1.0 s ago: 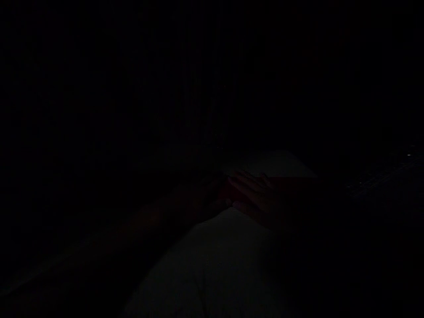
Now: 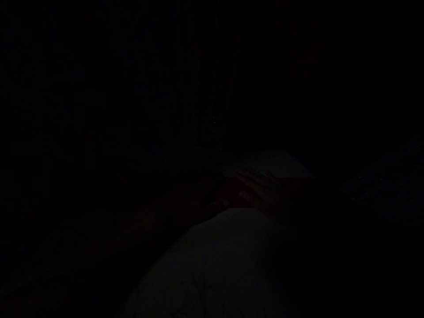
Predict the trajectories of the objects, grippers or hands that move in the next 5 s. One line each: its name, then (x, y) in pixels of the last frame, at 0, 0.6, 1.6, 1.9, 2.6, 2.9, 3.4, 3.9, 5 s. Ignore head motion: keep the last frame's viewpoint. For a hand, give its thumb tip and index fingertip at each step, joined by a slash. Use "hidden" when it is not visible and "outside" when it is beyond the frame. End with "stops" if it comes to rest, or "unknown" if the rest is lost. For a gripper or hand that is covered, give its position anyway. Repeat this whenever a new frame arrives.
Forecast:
left hand: (231, 202)/(225, 178) (232, 203)/(225, 178) (233, 206)/(233, 174) (231, 203)/(228, 177) (229, 198)/(223, 175) (227, 191)/(223, 171) (227, 197)/(222, 173) (228, 198)/(223, 175) (228, 201)/(225, 173)

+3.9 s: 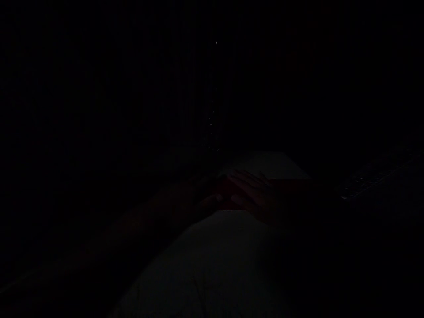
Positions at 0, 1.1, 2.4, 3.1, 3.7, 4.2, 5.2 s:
right hand: (232, 194)/(228, 176) (232, 197)/(228, 178) (235, 189)/(230, 167) (230, 196)/(227, 179) (231, 193)/(227, 176) (233, 192)/(228, 173) (234, 192)/(230, 172)

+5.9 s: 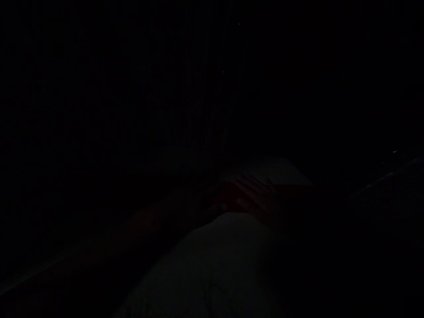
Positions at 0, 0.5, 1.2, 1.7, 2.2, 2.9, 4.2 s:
left hand: (229, 206)/(224, 182) (229, 208)/(224, 182) (229, 208)/(224, 181) (230, 208)/(224, 181) (226, 209)/(223, 183) (229, 206)/(225, 184) (222, 214)/(223, 185)

